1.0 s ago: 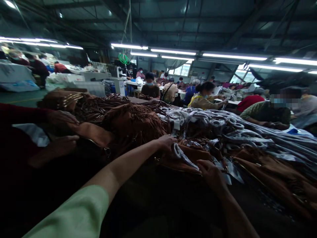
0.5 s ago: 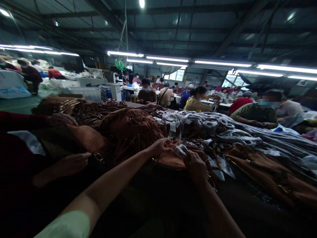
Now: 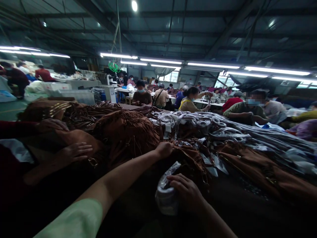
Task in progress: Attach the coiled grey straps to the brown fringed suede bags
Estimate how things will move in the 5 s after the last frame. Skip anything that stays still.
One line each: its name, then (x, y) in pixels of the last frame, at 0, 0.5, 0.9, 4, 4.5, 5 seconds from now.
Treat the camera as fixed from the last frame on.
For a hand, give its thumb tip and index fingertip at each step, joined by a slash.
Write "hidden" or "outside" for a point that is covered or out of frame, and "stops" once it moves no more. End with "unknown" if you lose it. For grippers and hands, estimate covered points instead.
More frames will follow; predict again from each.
brown fringed suede bag: (187, 161) (186, 156) (174, 155) hidden hidden (259, 155)
brown fringed suede bag: hidden hidden hidden (133, 122) (128, 120) (146, 128)
left hand: (175, 151)/(174, 152) (176, 152)/(178, 150) (159, 152)/(158, 153) (137, 140)/(138, 139) (117, 125)/(119, 123) (162, 123)/(162, 122)
right hand: (177, 189)/(171, 183) (182, 164)/(181, 164) (178, 165)/(175, 165) unknown

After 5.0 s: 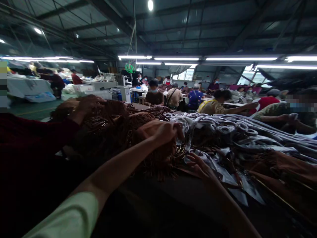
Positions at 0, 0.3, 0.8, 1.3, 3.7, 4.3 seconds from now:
brown fringed suede bag: (156, 134) (205, 175) (201, 177) (203, 179) (194, 168) (200, 171)
left hand: (175, 129)/(176, 128) (204, 164)/(202, 163) (211, 206)/(206, 212) (187, 190)/(186, 176) unknown

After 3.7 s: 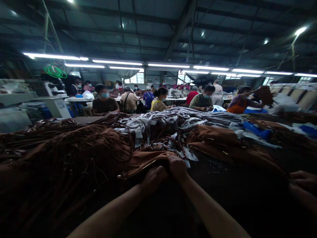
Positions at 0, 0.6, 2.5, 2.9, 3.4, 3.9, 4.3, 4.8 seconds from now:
right hand: (169, 162)/(165, 158) (195, 151)/(194, 153) (193, 132)/(195, 133) (199, 131)/(200, 131) (201, 137)/(202, 136) (165, 175)/(165, 179) (165, 174)/(165, 179) (166, 176)/(166, 173)

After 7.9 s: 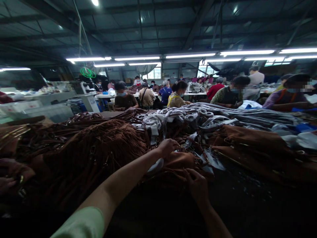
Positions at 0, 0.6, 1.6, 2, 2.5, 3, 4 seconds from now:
left hand: (178, 149)/(179, 149) (183, 165)/(185, 166) unknown
right hand: (184, 170)/(183, 171) (185, 167)/(183, 169) (187, 170)/(188, 167) (195, 160)/(198, 158) (188, 167)/(188, 165) (188, 169)/(188, 167) (187, 173)/(185, 171)

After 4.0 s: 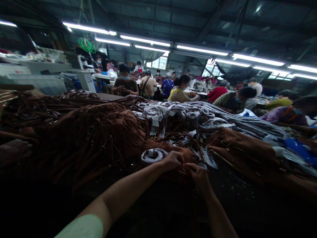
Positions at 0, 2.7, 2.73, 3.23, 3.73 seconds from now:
brown fringed suede bag: (169, 156) (166, 160) (167, 160) (167, 162) (164, 161)
left hand: (188, 168)/(184, 166) (148, 159)/(149, 156) (145, 158)/(147, 156) (139, 169)/(140, 169) (133, 162)/(134, 162)

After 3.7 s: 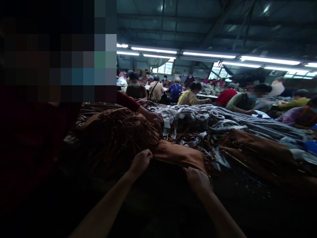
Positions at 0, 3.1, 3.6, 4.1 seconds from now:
coiled grey strap: hidden (132, 115) (133, 107) hidden
right hand: (184, 169)/(188, 175) (134, 113)/(131, 108) (134, 107)/(133, 104) unknown

